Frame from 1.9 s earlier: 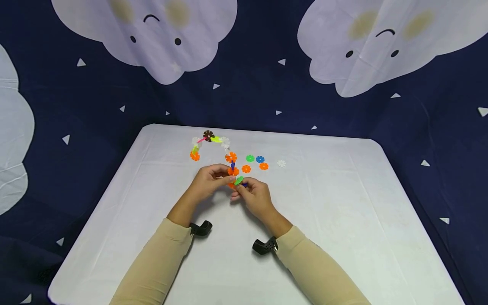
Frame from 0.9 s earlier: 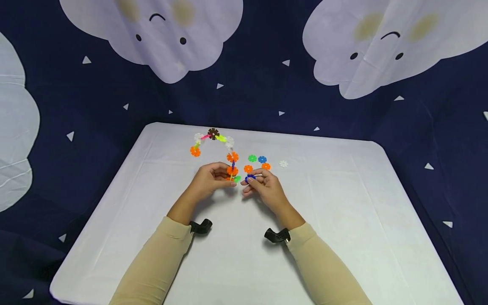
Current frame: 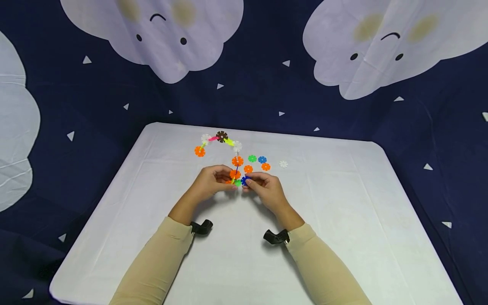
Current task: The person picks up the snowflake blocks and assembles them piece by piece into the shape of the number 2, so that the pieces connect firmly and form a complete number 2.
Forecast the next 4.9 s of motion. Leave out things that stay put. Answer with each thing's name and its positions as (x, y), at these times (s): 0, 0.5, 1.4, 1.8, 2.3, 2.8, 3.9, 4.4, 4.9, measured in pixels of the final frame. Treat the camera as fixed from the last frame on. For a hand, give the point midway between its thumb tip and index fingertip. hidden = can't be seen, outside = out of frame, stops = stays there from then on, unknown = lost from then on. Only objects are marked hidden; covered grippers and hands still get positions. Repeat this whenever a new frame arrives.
orange snowflake block: (248, 169) (248, 169) (248, 169) (248, 169) (248, 169) (248, 170) (256, 181) (254, 180) (251, 183)
right hand: (246, 180) (245, 182) (244, 181) (247, 179) (257, 174) (248, 171) (257, 178) (254, 178) (252, 179)

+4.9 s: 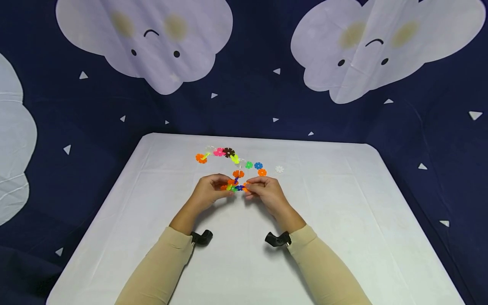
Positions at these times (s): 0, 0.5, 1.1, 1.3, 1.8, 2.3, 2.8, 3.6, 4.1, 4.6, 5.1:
right hand: (247, 185) (246, 186) (246, 186) (246, 185) (250, 180) (251, 183) (248, 183) (248, 180) (259, 172) (264, 175) (261, 177)

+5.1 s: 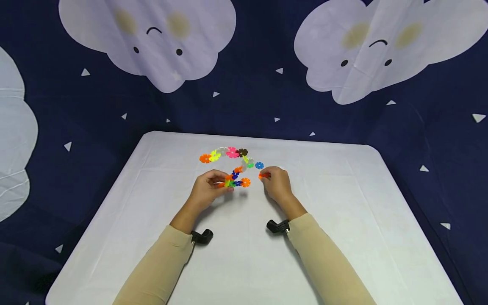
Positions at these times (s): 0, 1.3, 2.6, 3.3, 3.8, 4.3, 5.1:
multicolored snowflake block assembly: (238, 170) (237, 169) (232, 164) (231, 170) (233, 170) (232, 169) (227, 167)
orange snowflake block: (263, 176) (254, 179) (251, 180) stops
right hand: (262, 176) (256, 178) (254, 180) (251, 181) (250, 181) (249, 183) (252, 180)

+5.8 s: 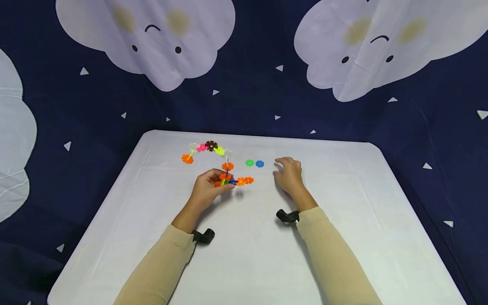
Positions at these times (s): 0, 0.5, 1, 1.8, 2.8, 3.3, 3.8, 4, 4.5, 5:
white snowflake block: (280, 167) (280, 172) (260, 179) (257, 180) stops
right hand: (275, 166) (279, 173) (262, 175) (259, 177) (257, 178) (255, 180) (253, 180) (253, 181) (260, 173) (253, 164)

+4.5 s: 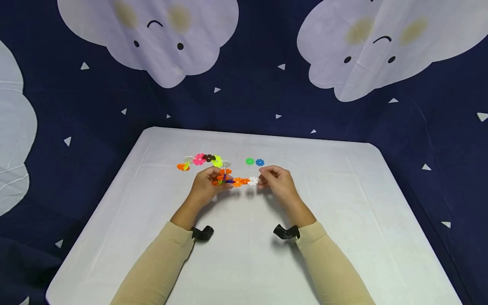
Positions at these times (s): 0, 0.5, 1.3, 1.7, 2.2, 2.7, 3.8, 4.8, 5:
green snowflake block: (250, 161) (251, 161) (257, 174) (259, 176) (262, 174) (259, 178) stops
right hand: (260, 171) (254, 162) (259, 171) (258, 176) (265, 174) (262, 177) (258, 178) stops

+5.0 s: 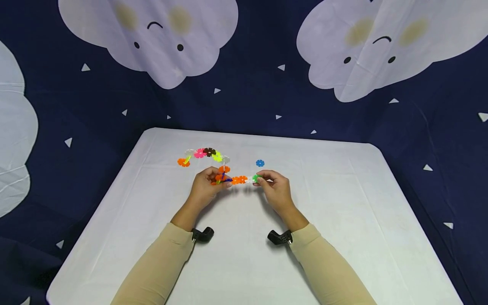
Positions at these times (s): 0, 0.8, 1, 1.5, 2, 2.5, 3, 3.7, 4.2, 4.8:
light blue snowflake block: (260, 163) (260, 163) (260, 163) (260, 163) (260, 163) (260, 163) (260, 163) (263, 171) (270, 179) (267, 180)
right hand: (257, 178) (257, 177) (258, 177) (258, 179) (257, 180) (257, 177) (265, 167) (263, 171) (271, 176) (268, 178)

